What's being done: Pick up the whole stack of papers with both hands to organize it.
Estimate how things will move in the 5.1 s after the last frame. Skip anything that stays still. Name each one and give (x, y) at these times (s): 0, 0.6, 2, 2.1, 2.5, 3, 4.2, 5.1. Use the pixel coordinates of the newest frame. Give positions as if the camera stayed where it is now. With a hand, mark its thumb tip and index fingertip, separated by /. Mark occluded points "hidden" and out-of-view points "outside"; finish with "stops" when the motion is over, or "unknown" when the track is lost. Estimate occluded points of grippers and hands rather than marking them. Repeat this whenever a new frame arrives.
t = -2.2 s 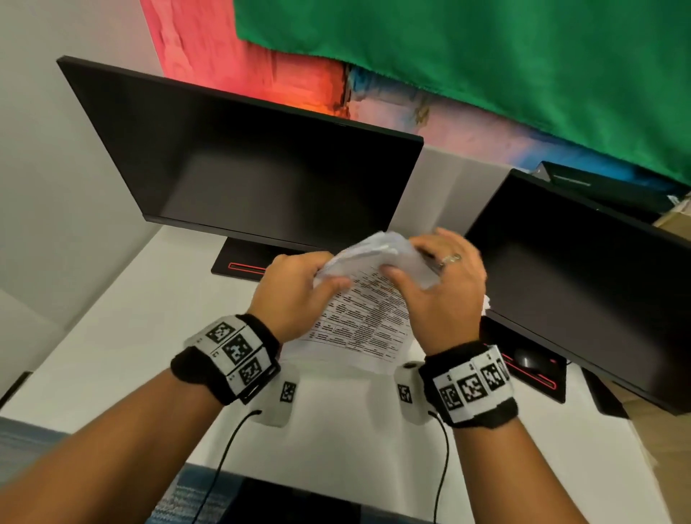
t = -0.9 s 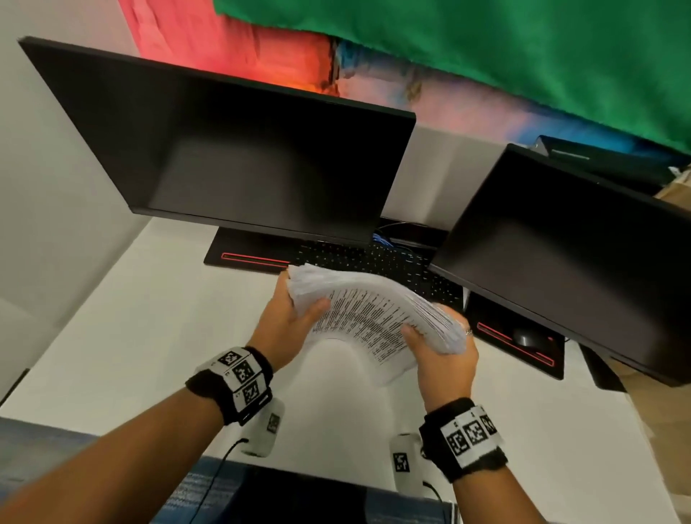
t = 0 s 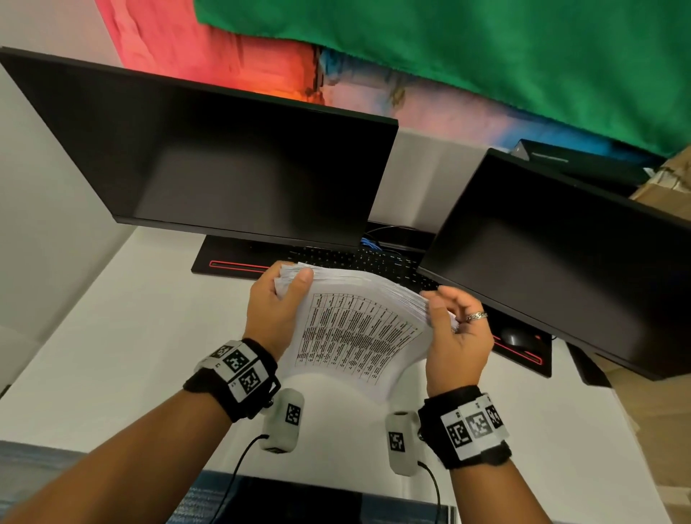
stack of printed papers: (354, 324) (360, 320) (354, 314) (356, 313) (348, 297) (340, 298) (342, 322) (345, 314)
left hand: (306, 270)/(308, 278) (328, 293)/(313, 270) (296, 265)/(298, 255) (312, 272)/(294, 248) (324, 270)/(319, 253) (276, 292)/(266, 274) (288, 299)/(273, 287) (282, 273)/(272, 262)
right hand: (435, 298)/(438, 290) (403, 331)/(433, 303) (389, 327)/(408, 309) (391, 326)/(403, 312) (408, 309)/(431, 288) (388, 286)/(395, 269) (396, 331)/(431, 303) (406, 319)/(409, 312)

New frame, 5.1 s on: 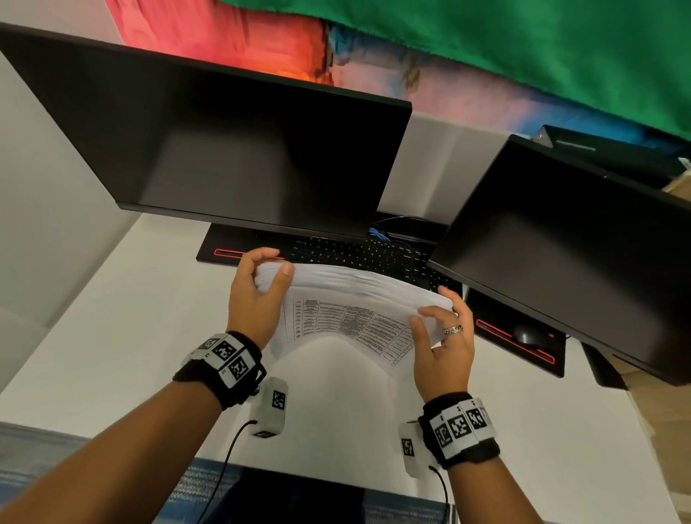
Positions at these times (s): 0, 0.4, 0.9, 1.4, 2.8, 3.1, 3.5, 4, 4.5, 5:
left hand: (286, 265)/(276, 254) (282, 263)/(283, 253) (290, 257)/(290, 256) (287, 256)/(289, 254) (275, 262)/(279, 256) (274, 261)/(283, 258) (280, 260)/(289, 262) (302, 304)/(284, 262) (307, 310)/(298, 295) (308, 289)/(301, 282)
right hand: (414, 316)/(417, 309) (416, 317)/(414, 307) (413, 316)/(415, 298) (403, 316)/(417, 292) (439, 317)/(449, 290) (438, 297)/(442, 286) (438, 309)/(440, 286) (402, 327)/(453, 289) (404, 329)/(424, 313) (404, 325)/(419, 290)

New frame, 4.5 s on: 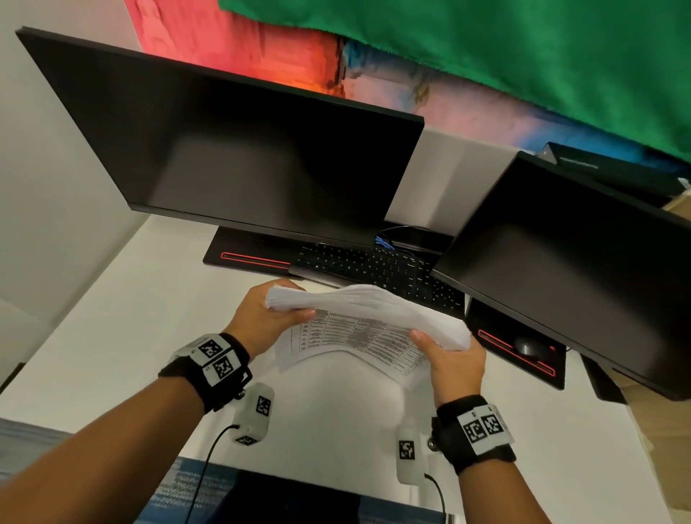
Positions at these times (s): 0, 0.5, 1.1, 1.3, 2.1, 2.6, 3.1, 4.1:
stack of printed papers: (360, 325) (354, 328) (364, 281) (365, 279) (359, 319) (365, 321) (367, 311) (381, 338)
left hand: (314, 315)/(306, 300) (317, 295)/(310, 287) (315, 265)/(275, 220) (324, 271)/(321, 254) (299, 258)/(311, 252) (331, 309)/(328, 275) (327, 299)/(319, 280) (336, 327)/(321, 310)
right hand: (409, 337)/(430, 321) (411, 333)/(426, 299) (402, 298)/(414, 278) (398, 305)/(413, 284) (440, 302)/(441, 290) (408, 310)/(420, 303) (406, 300)/(409, 287) (434, 352)/(456, 335)

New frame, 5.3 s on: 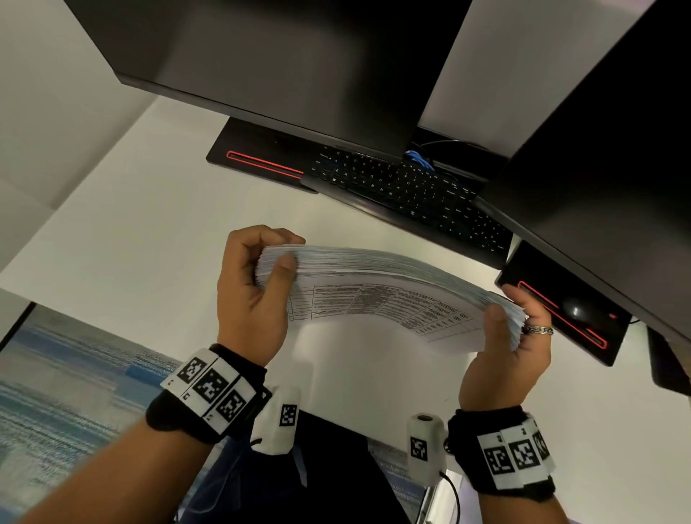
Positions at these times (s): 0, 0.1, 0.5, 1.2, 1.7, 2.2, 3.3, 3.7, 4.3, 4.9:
left hand: (286, 253)/(283, 241) (281, 257)/(283, 240) (278, 264)/(283, 257) (279, 270)/(285, 267) (272, 251)/(289, 236) (265, 256)/(296, 251) (271, 259)/(282, 225) (272, 248)/(284, 221) (299, 259)/(296, 242) (281, 236)/(291, 215)
right hand: (489, 311)/(505, 294) (490, 312)/(507, 295) (492, 308)/(510, 296) (500, 307)/(514, 291) (505, 310)/(510, 290) (519, 309)/(507, 293) (457, 319)/(482, 293) (454, 322)/(486, 283) (484, 303)/(495, 290) (517, 299)/(513, 285)

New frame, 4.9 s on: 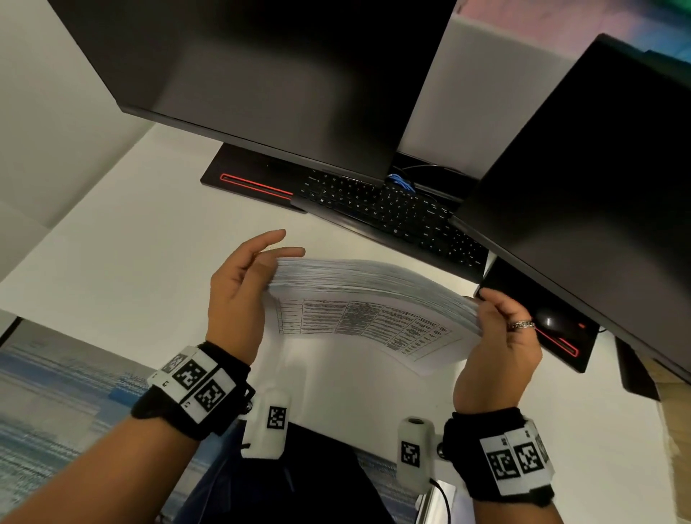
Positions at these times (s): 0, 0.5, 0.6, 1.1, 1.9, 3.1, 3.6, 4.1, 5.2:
stack of printed papers: (373, 305) (354, 289) (340, 278) (355, 248) (373, 272) (377, 265) (374, 279) (373, 281) (365, 252)
left hand: (272, 252)/(282, 233) (328, 250)/(296, 251) (324, 234)/(308, 229) (312, 221)/(299, 191) (298, 209)/(308, 186) (332, 233)/(332, 212) (298, 217)/(300, 198) (326, 249)/(298, 203) (292, 244)/(287, 233)
right hand: (487, 307)/(483, 294) (405, 303)/(421, 253) (366, 288)/(379, 256) (396, 270)/(407, 246) (453, 267)/(461, 252) (416, 279)/(435, 261) (464, 283)/(461, 261) (414, 291)/(446, 268) (426, 284)/(443, 263)

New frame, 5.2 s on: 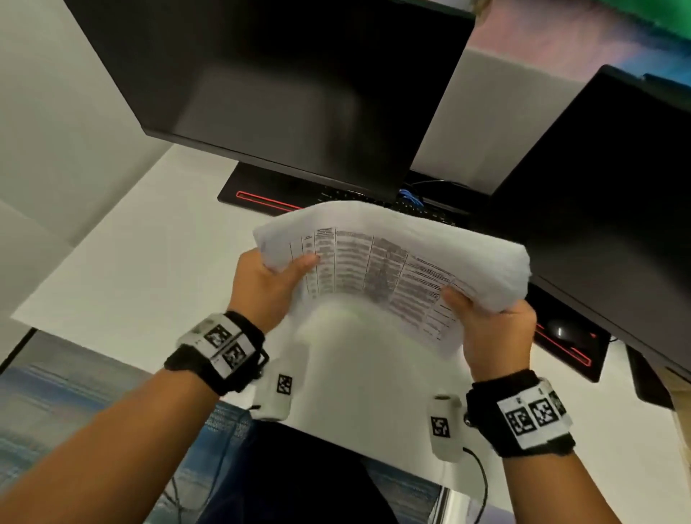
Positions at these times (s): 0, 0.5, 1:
stack of printed papers: (385, 265) (376, 313) (364, 342)
left hand: (314, 258)/(310, 247) (318, 289)/(299, 273) (295, 318)/(304, 297)
right hand: (444, 295)/(462, 275) (429, 327)/(442, 314) (429, 351)/(429, 338)

